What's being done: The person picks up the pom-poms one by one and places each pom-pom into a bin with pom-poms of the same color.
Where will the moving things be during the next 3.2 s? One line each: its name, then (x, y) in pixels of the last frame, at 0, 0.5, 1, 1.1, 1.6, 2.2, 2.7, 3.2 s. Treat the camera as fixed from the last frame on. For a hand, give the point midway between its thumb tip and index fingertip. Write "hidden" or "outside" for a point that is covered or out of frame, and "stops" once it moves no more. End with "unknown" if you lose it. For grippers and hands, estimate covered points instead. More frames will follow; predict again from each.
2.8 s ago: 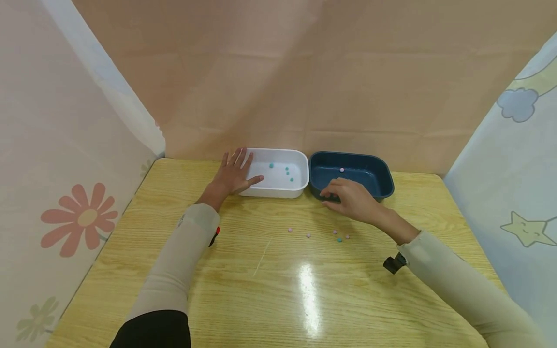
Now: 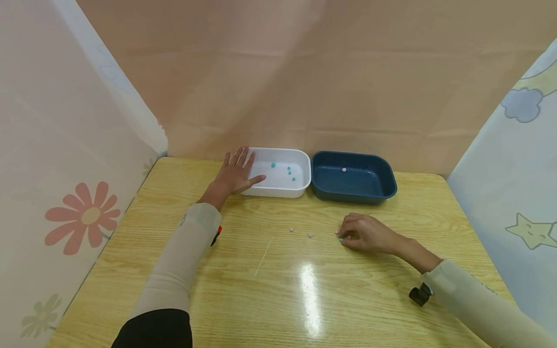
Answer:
teal pom-pom: (341, 241) (341, 240) (341, 234) (340, 231) (337, 219) (328, 202) (321, 189) (314, 177)
right hand: (345, 243) (346, 244) (346, 238) (346, 236) (341, 222) (333, 206) (325, 192) (318, 179)

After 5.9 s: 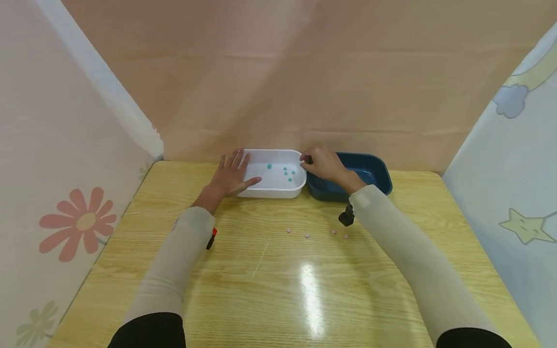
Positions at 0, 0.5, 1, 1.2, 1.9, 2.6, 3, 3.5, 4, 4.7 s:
left hand: (256, 165) (256, 164) (256, 161) (258, 160) (266, 170) (279, 194) (286, 210) (291, 224) (292, 232) (294, 234)
right hand: (305, 163) (318, 163) (332, 163) (337, 162) (358, 164) (368, 169) stops

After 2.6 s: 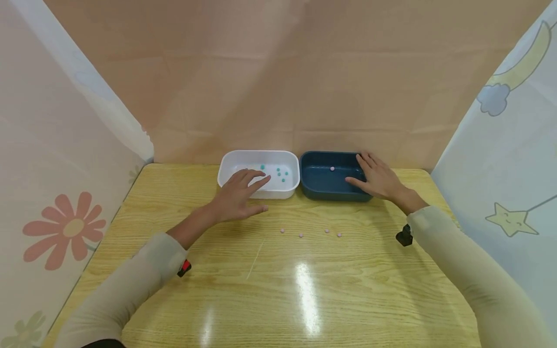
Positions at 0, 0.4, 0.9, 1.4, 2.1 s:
left hand: (271, 194) (279, 210) (284, 224) (285, 232) (288, 234)

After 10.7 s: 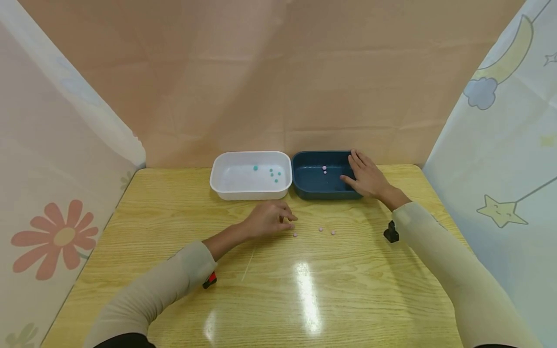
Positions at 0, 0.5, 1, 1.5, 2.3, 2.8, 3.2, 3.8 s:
pink pom-pom: (295, 235) (295, 235) (295, 234) (296, 235) (296, 231) (298, 225) (300, 219) (302, 208)
left hand: (299, 227) (299, 235) (300, 237) (301, 238) (300, 234) (301, 228) (304, 222) (307, 211)

